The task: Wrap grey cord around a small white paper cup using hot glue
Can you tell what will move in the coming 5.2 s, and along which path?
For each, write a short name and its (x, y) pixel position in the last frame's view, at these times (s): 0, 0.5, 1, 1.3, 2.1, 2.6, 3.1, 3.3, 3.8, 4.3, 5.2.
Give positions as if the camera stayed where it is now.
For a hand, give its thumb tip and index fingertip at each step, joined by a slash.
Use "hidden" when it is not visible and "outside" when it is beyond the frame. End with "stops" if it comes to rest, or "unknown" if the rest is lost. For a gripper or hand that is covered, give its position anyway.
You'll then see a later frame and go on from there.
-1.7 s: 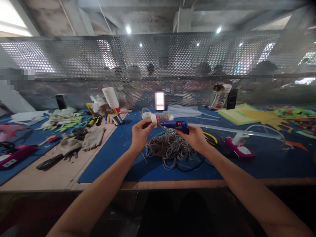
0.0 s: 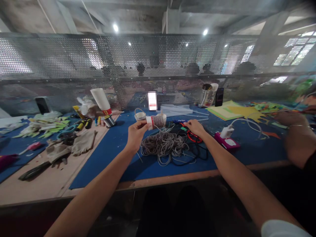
white paper cup wrapped in grey cord: (157, 121) (157, 122) (157, 122) (157, 122) (158, 124) (160, 126) stops
left hand: (151, 124)/(151, 123) (151, 124)/(151, 123) (153, 125)/(153, 124) (153, 125)/(153, 124) (156, 127)/(156, 127) (157, 128)/(157, 128) stops
right hand: (184, 123)/(187, 126) (185, 123)/(188, 125) (167, 127)/(168, 124) (165, 129)/(164, 128) (164, 121)/(163, 122) (164, 121)/(164, 121) (164, 121)/(164, 121) (164, 120)/(164, 121) (165, 120)/(165, 121) stops

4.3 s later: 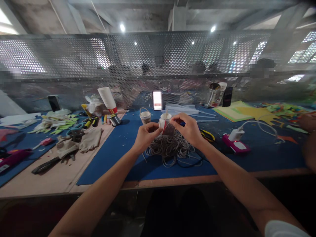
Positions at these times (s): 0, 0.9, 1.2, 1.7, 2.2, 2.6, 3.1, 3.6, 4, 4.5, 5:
right hand: (172, 122)/(171, 123) (172, 122)/(172, 123) (172, 121)/(172, 122) (171, 121)/(171, 122) (171, 121)/(171, 123) (171, 122)/(171, 123) (171, 122)/(171, 123) (174, 117)/(172, 120) (170, 124)/(171, 116) (169, 129)/(168, 120) (171, 127)/(169, 126)

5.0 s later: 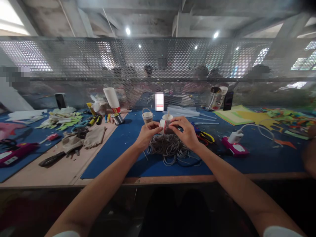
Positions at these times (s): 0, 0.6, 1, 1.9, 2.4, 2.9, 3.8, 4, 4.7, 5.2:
white paper cup wrapped in grey cord: (167, 127) (166, 123) (163, 121) (164, 121) (162, 121) (162, 121) (166, 127) (168, 130) (161, 129) (161, 129)
blue hot glue gun: (195, 128) (195, 128) (195, 128) (188, 124) (192, 109) (181, 108) (182, 114) (182, 113) (178, 117) (176, 119)
left hand: (163, 129)/(162, 127) (162, 128)/(160, 126) (159, 125)/(158, 124) (160, 125)/(159, 123) (158, 124)/(157, 122) (158, 125)/(157, 123) (161, 127)/(158, 124) (162, 127)/(159, 125) (155, 122)/(156, 120) (158, 123)/(157, 123)
right hand: (172, 127)/(170, 126) (172, 128)/(169, 126) (190, 114)/(188, 113) (191, 125)/(195, 129) (195, 110)/(196, 116) (183, 119)/(184, 115) (178, 121)/(176, 122) (178, 120)/(176, 122) (176, 125)/(174, 126) (174, 127)/(173, 127)

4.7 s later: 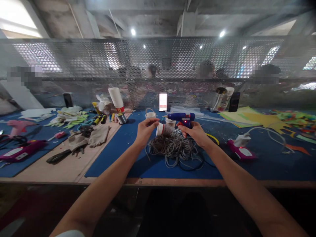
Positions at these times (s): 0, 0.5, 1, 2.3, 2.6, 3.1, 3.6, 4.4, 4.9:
white paper cup wrapped in grey cord: (164, 130) (164, 130) (164, 130) (164, 130) (164, 130) (164, 130) (164, 130) (165, 128) (172, 125)
blue hot glue gun: (182, 118) (180, 120) (186, 116) (190, 112) (190, 113) (190, 113) (190, 113) (187, 116) (187, 115)
left hand: (159, 123)/(159, 121) (161, 124)/(160, 124) (155, 120)/(155, 121) (135, 117)/(134, 118) (143, 118)/(144, 120) (148, 120)/(147, 119) (151, 121)/(151, 123) (160, 126)/(159, 126) (164, 128)/(163, 125)
right hand: (179, 126)/(178, 127) (178, 128)/(176, 129) (182, 123)/(179, 125) (187, 119)/(184, 120) (187, 119)/(184, 121) (186, 119)/(184, 120) (186, 119)/(184, 121) (183, 122)/(181, 124) (181, 122)/(179, 119)

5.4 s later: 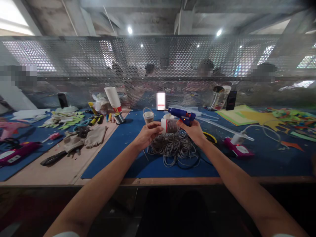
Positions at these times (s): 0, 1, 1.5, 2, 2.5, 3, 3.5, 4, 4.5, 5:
white paper cup wrapped in grey cord: (170, 126) (168, 125) (160, 119) stops
blue hot glue gun: (183, 115) (182, 117) (178, 121) (176, 123) stops
left hand: (163, 128)/(162, 125) (161, 126)/(161, 126) (157, 122)/(157, 120) (158, 123)/(157, 121) (159, 123)/(157, 121) (158, 123)/(157, 121) (159, 123)/(157, 121) (159, 123)/(158, 121) (157, 122)/(156, 121) (156, 120)/(155, 119)
right hand: (177, 122)/(178, 122) (177, 123)/(177, 123) (174, 127)/(173, 129) (173, 129)/(175, 131) stops

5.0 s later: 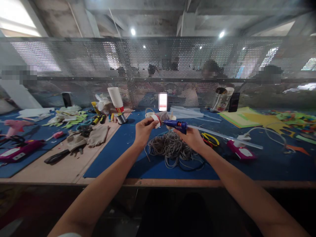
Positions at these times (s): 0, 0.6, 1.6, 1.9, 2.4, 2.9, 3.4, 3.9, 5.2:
white paper cup wrapped in grey cord: (160, 119) (159, 120) (162, 121) (162, 120) (163, 122) (166, 123) (167, 124) (170, 126) (172, 131)
blue hot glue gun: (176, 125) (177, 124) (184, 117) (194, 114) (194, 121) (193, 122) (191, 124) hidden hidden
left hand: (158, 121)/(157, 120) (157, 120)/(156, 120) (159, 122)/(158, 121) (156, 120)/(155, 121) (158, 122)/(157, 122) (161, 123)/(159, 123) (162, 124)/(160, 124) (165, 127)/(163, 126) (171, 132)/(170, 131)
right hand: (175, 131)/(176, 131) (174, 130)/(178, 135) (182, 121)/(183, 127) (191, 119)/(191, 122) (192, 123)/(196, 129) (193, 123)/(198, 128) (197, 121)/(200, 125) (182, 123)/(180, 121) (177, 128)/(177, 127)

